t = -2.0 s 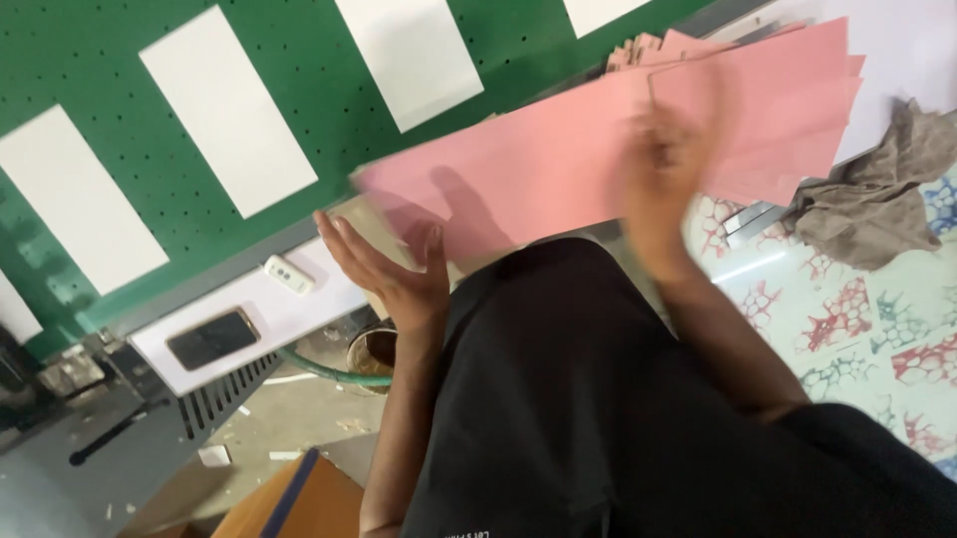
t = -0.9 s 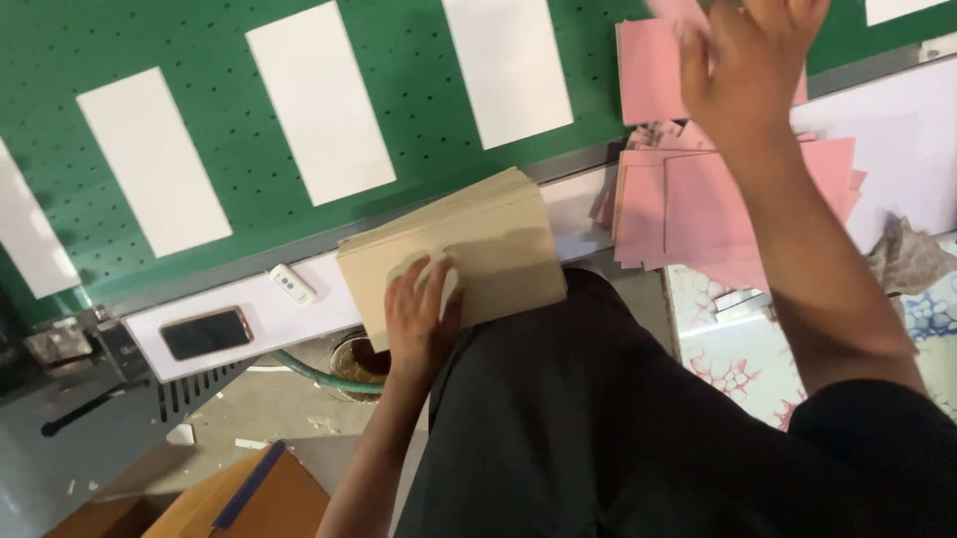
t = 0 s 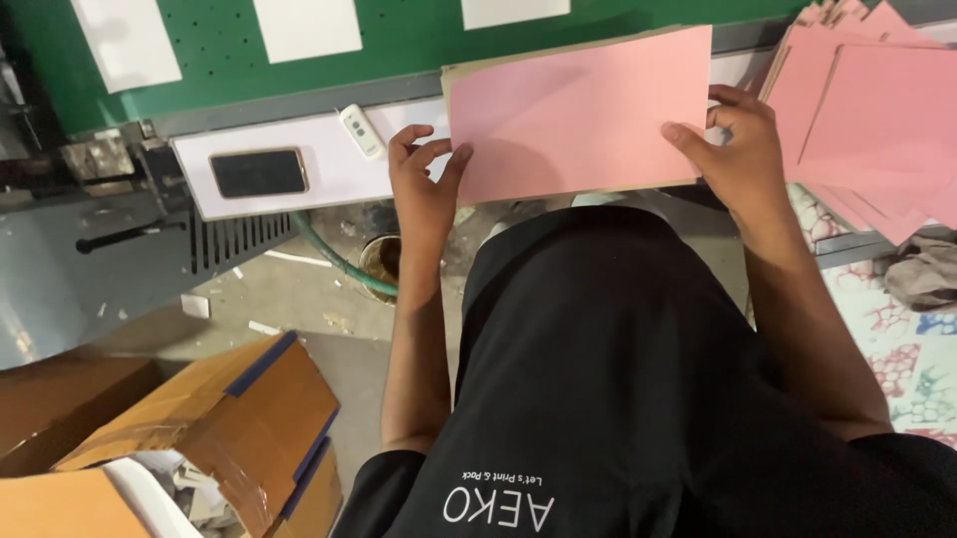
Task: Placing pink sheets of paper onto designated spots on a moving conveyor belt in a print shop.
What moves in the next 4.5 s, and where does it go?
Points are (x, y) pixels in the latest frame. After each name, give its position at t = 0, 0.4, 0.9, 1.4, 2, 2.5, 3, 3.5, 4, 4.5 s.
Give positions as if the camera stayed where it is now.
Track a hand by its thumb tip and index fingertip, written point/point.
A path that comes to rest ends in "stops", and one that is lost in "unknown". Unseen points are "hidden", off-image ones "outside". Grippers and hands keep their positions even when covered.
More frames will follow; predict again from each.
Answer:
pink sheet with white back: (577, 117) (579, 113) (578, 109) (594, 88) (653, 93) (856, 149) (856, 149) hidden hidden hidden
pink sheet with white back: hidden hidden hidden hidden hidden hidden outside (797, 132) (563, 158) (561, 154)
left hand: (468, 150)/(456, 147) (470, 152)/(457, 138) (483, 146)/(462, 122) (532, 133)/(519, 71) (596, 113)/(582, 63) (591, 117)/(574, 66) (587, 101)/(566, 57) (591, 116)/(586, 92) (444, 159)/(431, 154) (452, 146)/(439, 140)
right hand: (665, 132)/(678, 129) (667, 128)/(687, 122) (669, 132)/(699, 113) (660, 98)/(774, 20) (793, 81)/(874, 38) outside outside (896, 151)/(887, 130) (648, 168)/(664, 160) (653, 161)/(675, 149)

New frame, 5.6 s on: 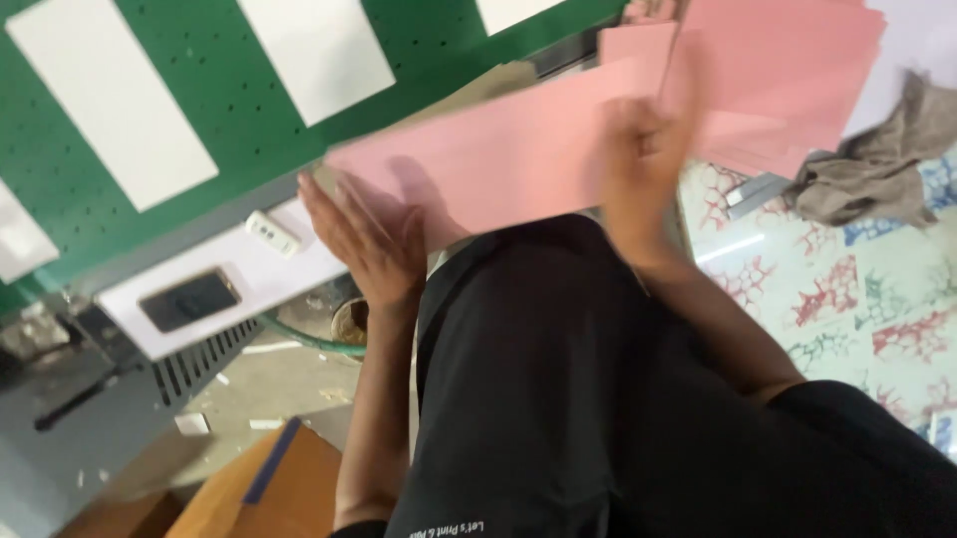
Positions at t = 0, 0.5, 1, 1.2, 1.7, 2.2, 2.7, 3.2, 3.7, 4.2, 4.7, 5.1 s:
pink sheet with white back: (501, 157) (714, 104) (714, 104) (714, 104) (714, 104) (714, 104) (714, 104) (714, 104) (714, 104) (714, 104) hidden hidden
pink sheet with white back: hidden hidden hidden outside (613, 240) (588, 185) (457, 196) (450, 199) (440, 199) (451, 188) (695, 105) (709, 117)
left hand: (419, 207)/(340, 184) (437, 181)/(394, 146) (424, 180)/(377, 154) (443, 155)/(413, 122) (474, 156)/(462, 110) (426, 244)/(433, 242) (352, 276)/(337, 274) (355, 268)/(339, 266) (387, 263)/(364, 215) (397, 268)/(314, 236) (454, 200)/(415, 161) (452, 198)/(422, 164)
right hand: (637, 111)/(712, 65) (792, 10)/outside unknown

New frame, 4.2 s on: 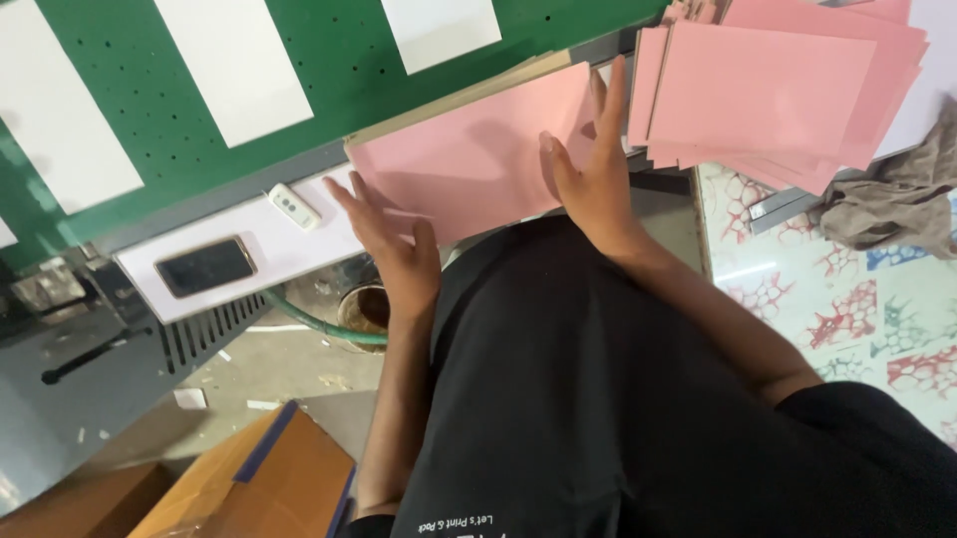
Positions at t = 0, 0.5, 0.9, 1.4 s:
pink sheet with white back: (476, 157) (727, 94) (740, 106) (740, 106)
pink sheet with white back: (441, 30) (441, 30) (441, 30) outside
left hand: (416, 229)/(338, 184) (480, 164)/(446, 118) (477, 165)/(451, 125) (482, 149)/(462, 112)
right hand: (544, 143)/(618, 70) (853, 32)/outside outside outside

